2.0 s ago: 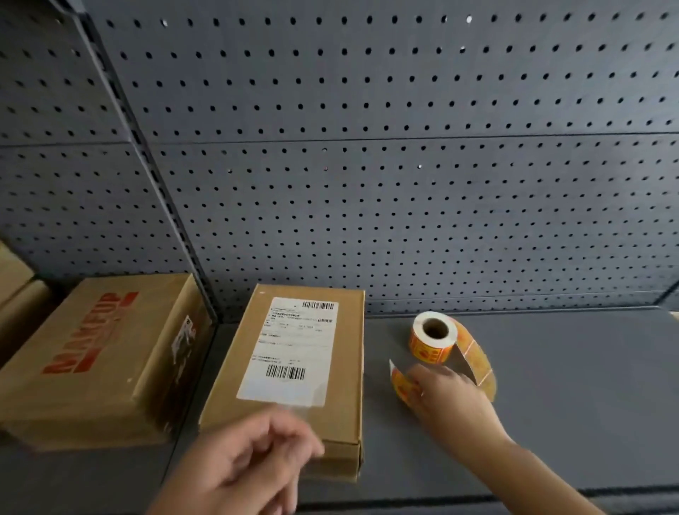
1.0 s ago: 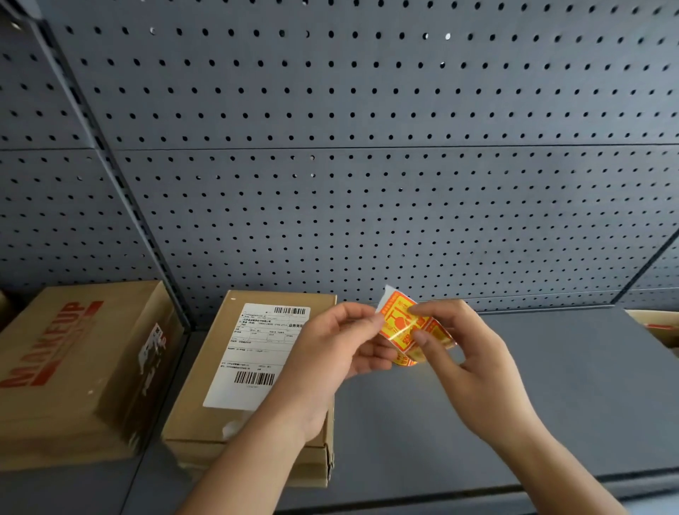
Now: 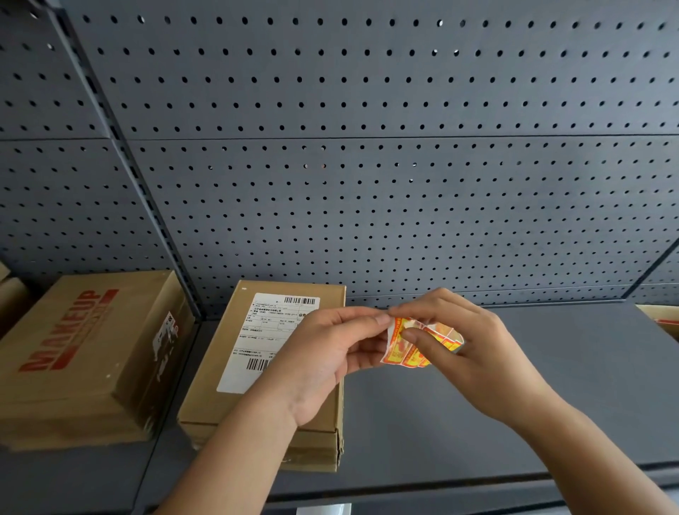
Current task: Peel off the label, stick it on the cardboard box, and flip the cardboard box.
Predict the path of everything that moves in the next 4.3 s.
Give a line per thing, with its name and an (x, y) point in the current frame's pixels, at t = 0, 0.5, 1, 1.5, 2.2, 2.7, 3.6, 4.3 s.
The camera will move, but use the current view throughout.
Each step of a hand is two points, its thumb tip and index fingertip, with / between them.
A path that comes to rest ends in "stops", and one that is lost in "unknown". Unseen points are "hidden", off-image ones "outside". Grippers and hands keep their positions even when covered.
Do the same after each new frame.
roll of yellow and red labels: (422, 348) (424, 348) (420, 343) (413, 338) (418, 332) stops
yellow and red fragile sticker: (399, 342) (398, 341) (403, 340) (435, 299) (345, 338) (258, 297) (247, 286) (246, 290)
left hand: (387, 320)/(401, 323) (395, 318)/(407, 324) (397, 317)/(409, 324) (375, 307)/(383, 314) (355, 321)/(341, 311) (244, 295)/(243, 300) (237, 284)/(231, 295) (240, 290)/(228, 299)
right hand: (407, 332)/(390, 312) (405, 333)/(401, 321) (407, 329)/(404, 324) (466, 309)/(465, 308) (347, 321)/(331, 284) (289, 300)/(276, 310) (261, 273)/(258, 270) (261, 282)/(258, 275)

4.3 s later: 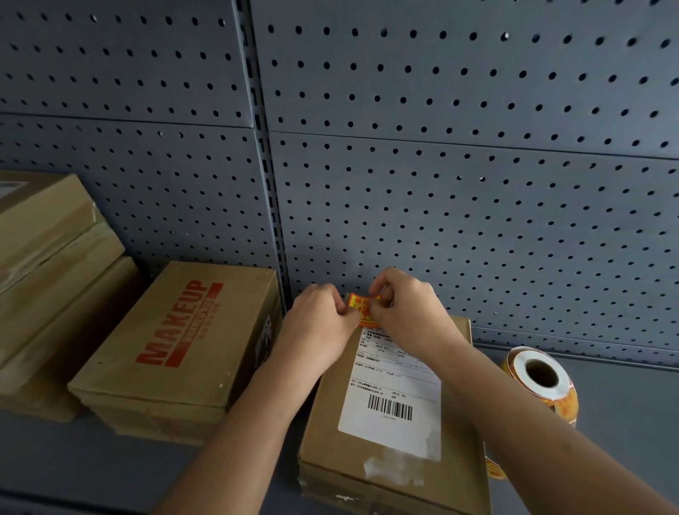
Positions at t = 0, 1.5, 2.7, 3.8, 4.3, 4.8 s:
cardboard MAKEUP box with white shipping label: (393, 414) (393, 414) (404, 415) (411, 358) (402, 361) (420, 367)
yellow and red fragile sticker: (363, 310) (372, 321) (369, 399) (369, 399) (369, 399) hidden
left hand: (352, 306)/(342, 316) (358, 287)/(352, 304) (362, 363)/(356, 343) (345, 423)/(310, 368) (439, 492)/(383, 403) (384, 420)/(370, 368)
right hand: (374, 300)/(371, 292) (370, 300)/(381, 314) (464, 380)/(470, 358) (499, 440)/(504, 371) (506, 355)/(476, 342) (474, 473)/(459, 442)

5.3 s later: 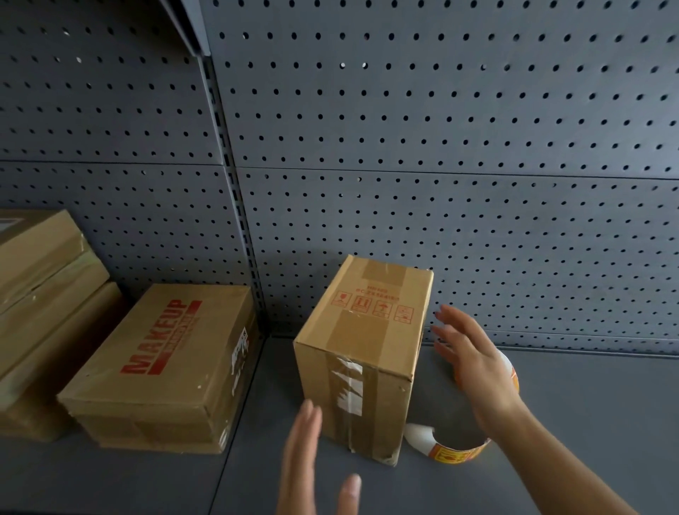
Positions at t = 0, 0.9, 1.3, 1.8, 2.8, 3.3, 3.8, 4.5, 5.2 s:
cardboard MAKEUP box with white shipping label: (364, 353) (366, 347) (360, 371) (350, 380) (345, 377) stops
roll of yellow and red labels: (507, 374) (507, 374) (507, 374) (507, 374) (485, 372) (487, 382) (486, 374) (484, 374) (490, 371)
yellow and red fragile sticker: hidden hidden hidden hidden hidden (491, 366) (499, 350) (492, 343) (520, 337)
left hand: (362, 470)/(319, 402) (312, 378)/(307, 341) (303, 355)/(309, 348) (309, 338)/(293, 374) (475, 425)/(474, 382) (485, 356)/(473, 362) (475, 351)/(482, 352) (480, 362)/(483, 359) (496, 360)/(487, 363)
right hand: (448, 328)/(437, 308) (420, 397)/(420, 352) (421, 374)/(420, 335) (408, 353)/(400, 353) (486, 438)/(485, 443) (502, 357)/(508, 351) (492, 375)/(493, 366) (518, 363)/(508, 380) (549, 335)/(544, 344)

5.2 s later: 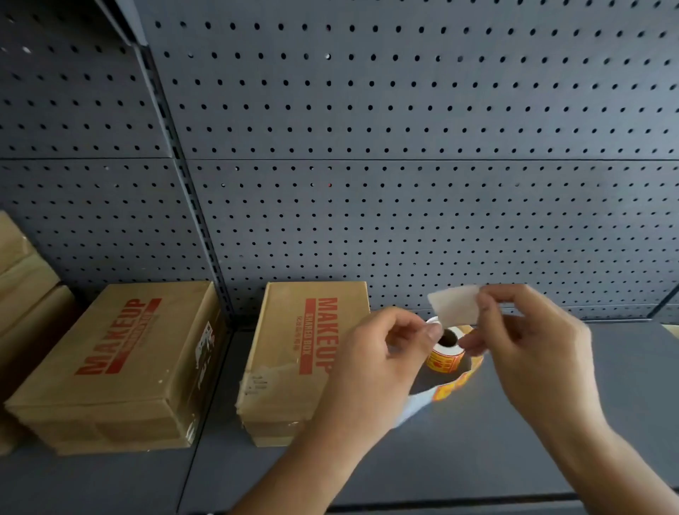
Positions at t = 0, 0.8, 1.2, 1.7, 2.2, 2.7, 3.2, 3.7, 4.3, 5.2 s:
yellow and red fragile sticker: (456, 305) (272, 311) (254, 279) (257, 277) (260, 279) (262, 280) (263, 280) (262, 280) (266, 283) (259, 277)
left hand: (435, 327)/(429, 331) (301, 312)/(311, 321) (279, 281)/(273, 293) (278, 283)/(268, 295) (275, 289)/(267, 301) (277, 284)/(268, 295) (275, 287)/(266, 302) (272, 282)/(272, 280) (275, 278)/(272, 285) (275, 330)/(279, 326)
right hand: (481, 300)/(476, 308) (331, 306)/(327, 320) (300, 279)/(298, 293) (297, 278)/(299, 291) (296, 285)/(299, 293) (298, 285)/(302, 294) (300, 289)/(304, 293) (299, 278)/(305, 269) (299, 276)/(305, 281) (351, 321)/(365, 309)

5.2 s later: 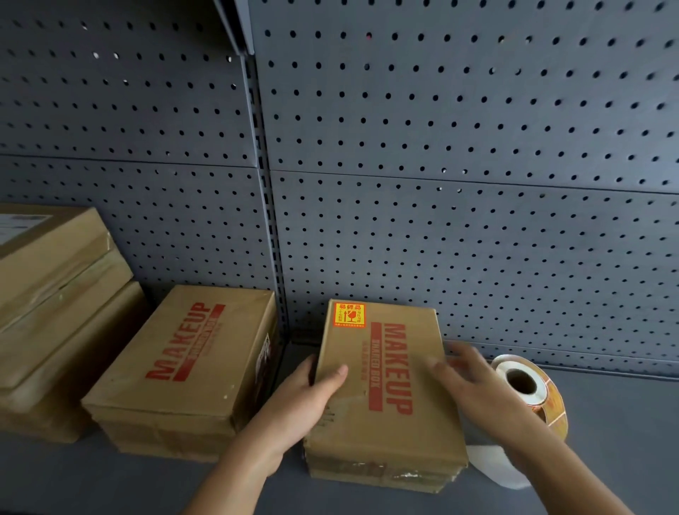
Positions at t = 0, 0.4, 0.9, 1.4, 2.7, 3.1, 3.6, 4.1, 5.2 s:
cardboard MAKEUP box with white shipping label: (384, 391) (393, 375) (406, 373) (403, 374) (640, 378) outside outside outside outside
left hand: (346, 357)/(346, 351) (355, 386)/(341, 344) (369, 438)/(338, 369) (371, 449)/(339, 382) outside outside outside outside outside
right hand: (427, 357)/(438, 343) (432, 390)/(441, 346) (439, 453)/(469, 383) (437, 457)/(471, 389) outside outside outside outside outside

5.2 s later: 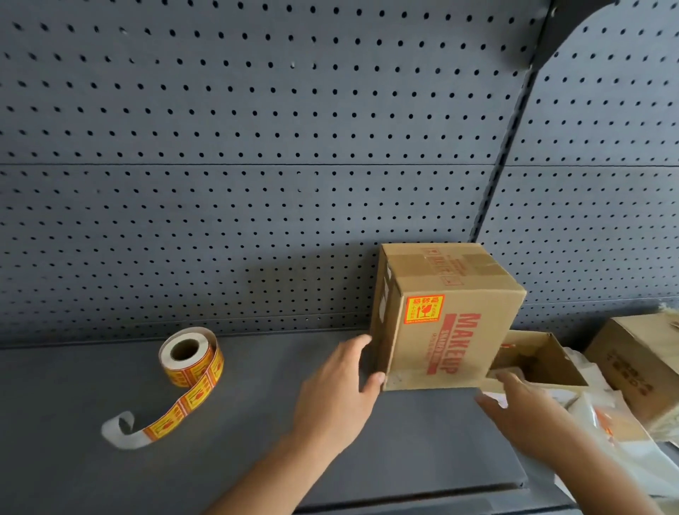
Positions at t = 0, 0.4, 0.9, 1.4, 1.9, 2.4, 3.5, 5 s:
left hand: (383, 364)/(371, 326) (195, 382)/(190, 361) outside outside outside outside outside (47, 319)/(54, 281)
right hand: (472, 391)/(488, 377) (340, 383)/(351, 390) (55, 403)/(79, 392) outside outside outside outside (43, 308)/(43, 286)

